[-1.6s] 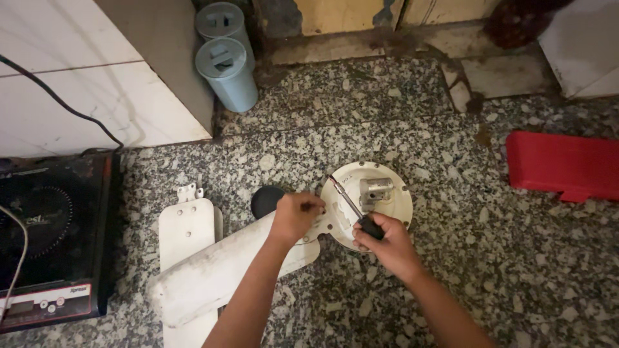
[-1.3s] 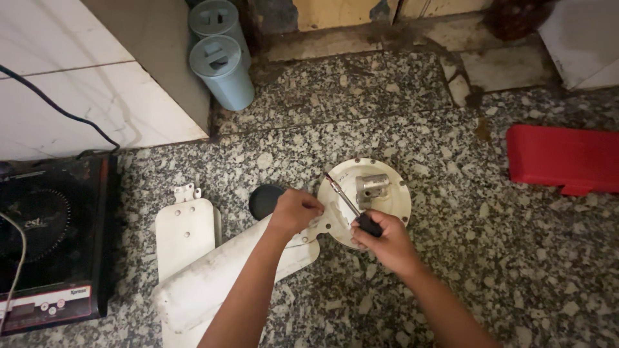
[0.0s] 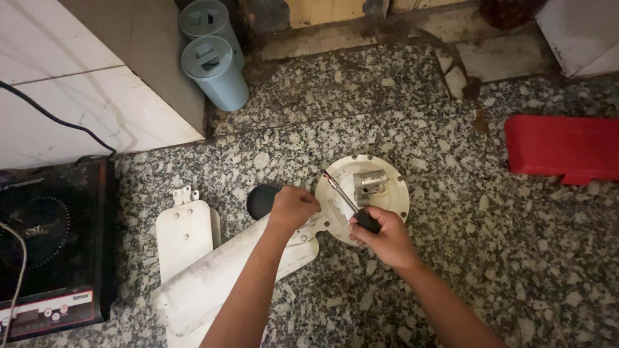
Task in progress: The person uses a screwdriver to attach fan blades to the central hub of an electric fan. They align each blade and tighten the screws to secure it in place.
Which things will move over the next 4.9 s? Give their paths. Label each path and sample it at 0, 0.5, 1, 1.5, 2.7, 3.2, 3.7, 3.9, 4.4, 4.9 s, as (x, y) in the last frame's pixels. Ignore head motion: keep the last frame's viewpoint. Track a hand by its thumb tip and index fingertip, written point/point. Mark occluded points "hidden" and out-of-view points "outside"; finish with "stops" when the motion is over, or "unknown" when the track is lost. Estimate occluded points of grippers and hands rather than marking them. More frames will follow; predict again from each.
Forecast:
black-handled screwdriver: (352, 205) (352, 204) (358, 203) (362, 214) (319, 212) (320, 212) (313, 213) (312, 212) (301, 214) hidden
right hand: (353, 227)/(352, 222) (353, 228)/(353, 223) (356, 224)/(359, 226) (374, 228)/(370, 205) (345, 219)/(332, 207) (341, 218)/(332, 204) (334, 221)/(324, 206) (333, 218)/(325, 206) (325, 209)/(321, 209) (289, 203)/(316, 204)

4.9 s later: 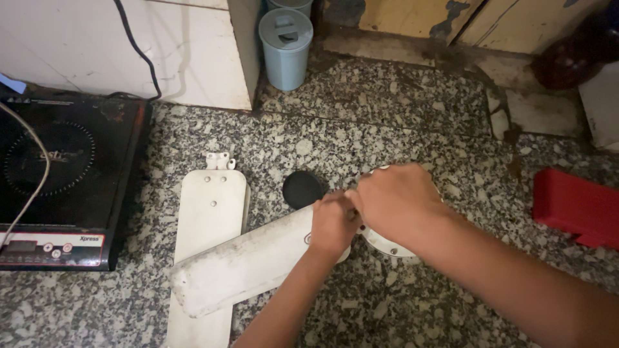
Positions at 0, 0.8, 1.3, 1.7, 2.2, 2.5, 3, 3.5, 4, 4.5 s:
black-handled screwdriver: hidden hidden (375, 205) (433, 187) (418, 212) (404, 217) (393, 217) (390, 215) stops
right hand: (354, 197)/(378, 205) (354, 222)/(394, 215) (378, 214)/(391, 200) (454, 185)/(463, 186) (437, 220)/(430, 208) (415, 226)/(412, 211) (401, 231)/(399, 212) (403, 230)/(395, 211) (402, 229)/(395, 212) (398, 229)/(389, 212)

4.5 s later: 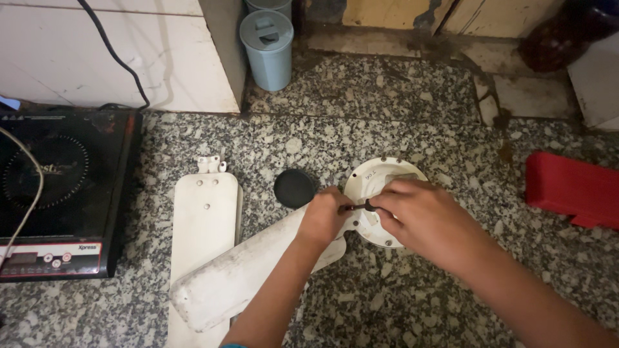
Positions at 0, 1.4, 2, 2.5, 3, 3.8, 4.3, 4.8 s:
black-handled screwdriver: (369, 205) (354, 202) (360, 202) stops
right hand: (381, 219)/(373, 202) (362, 209)/(360, 190) (399, 217)/(358, 197) (394, 217)/(367, 197) (388, 213)/(371, 196) stops

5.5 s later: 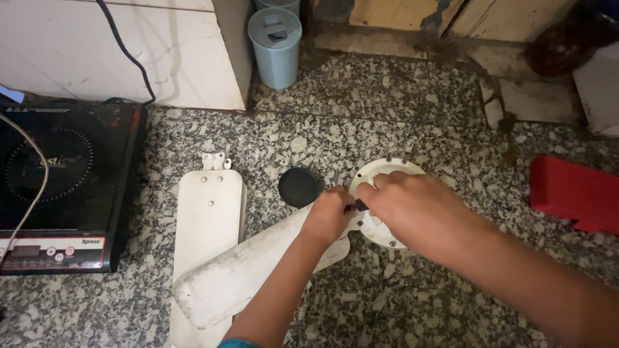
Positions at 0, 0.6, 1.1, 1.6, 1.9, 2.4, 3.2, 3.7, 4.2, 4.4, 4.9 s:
black-handled screwdriver: (361, 205) (368, 206) (370, 208) (377, 207) (397, 205) (397, 202) (385, 204) (385, 202) (388, 204) (390, 208) (401, 213)
white fan blade: (257, 266) (257, 266) (257, 266) (285, 295) (285, 298) (262, 252) (268, 186) stops
small metal screw: (349, 209) (350, 209) (349, 210) (358, 183) stops
small metal screw: hidden hidden hidden hidden hidden hidden hidden hidden (352, 185) (351, 197) (379, 230)
left hand: (352, 214)/(354, 206) (354, 217)/(358, 206) (352, 219)/(356, 207) (364, 277)/(334, 201) (353, 286)/(337, 211) (326, 262)/(339, 194) (328, 241)/(339, 222) (333, 239)/(340, 227) (349, 187)/(347, 183) (351, 197)/(350, 197) (379, 236)/(378, 236)
right hand: (392, 209)/(369, 194) (378, 218)/(381, 200) (376, 219)/(396, 210) (384, 221)/(394, 204) (404, 214)/(411, 195) (408, 216)/(411, 205) (395, 220)/(400, 210) (397, 219)/(402, 209) (400, 219)/(402, 211) (406, 221)/(403, 208) (385, 236)/(381, 230)

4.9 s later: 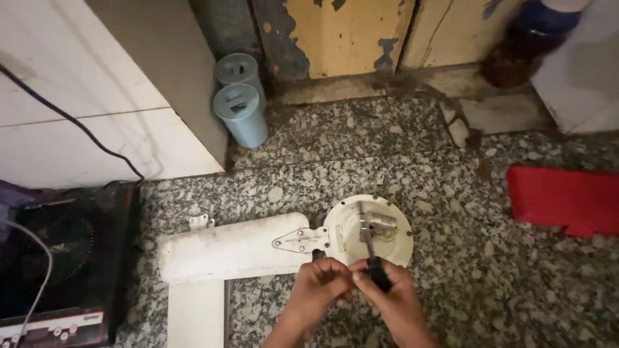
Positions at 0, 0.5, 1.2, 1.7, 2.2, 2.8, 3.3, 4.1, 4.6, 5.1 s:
black-handled screwdriver: (371, 254) (372, 260) (389, 261) (393, 260) (395, 264) (386, 270) (389, 270) (367, 262) (380, 252) (385, 256)
white fan blade: (240, 249) (240, 249) (240, 249) (240, 249) (240, 249) (240, 249) (240, 249) (240, 249) (243, 257) (238, 279)
small metal screw: (351, 275) (355, 290) (362, 293) (363, 294) (366, 292) (361, 294) (359, 294) (350, 280) hidden hidden
left hand: (350, 281)/(350, 281) (351, 294)/(352, 297) (354, 297)/(354, 286) (355, 299)/(358, 289) (362, 302)/(363, 290) (360, 302)/(361, 290) (357, 307)/(357, 293) (342, 290)/(345, 277) (242, 236)/(229, 229) (260, 241)/(250, 250)
right hand: (359, 280)/(356, 274) (361, 291)/(359, 288) (368, 298)/(373, 291) (371, 297)/(377, 292) (372, 296)/(379, 294) (369, 298)/(364, 286) (368, 299)/(368, 288) (355, 284)/(354, 278) (370, 261)/(371, 257) (373, 262)/(375, 259)

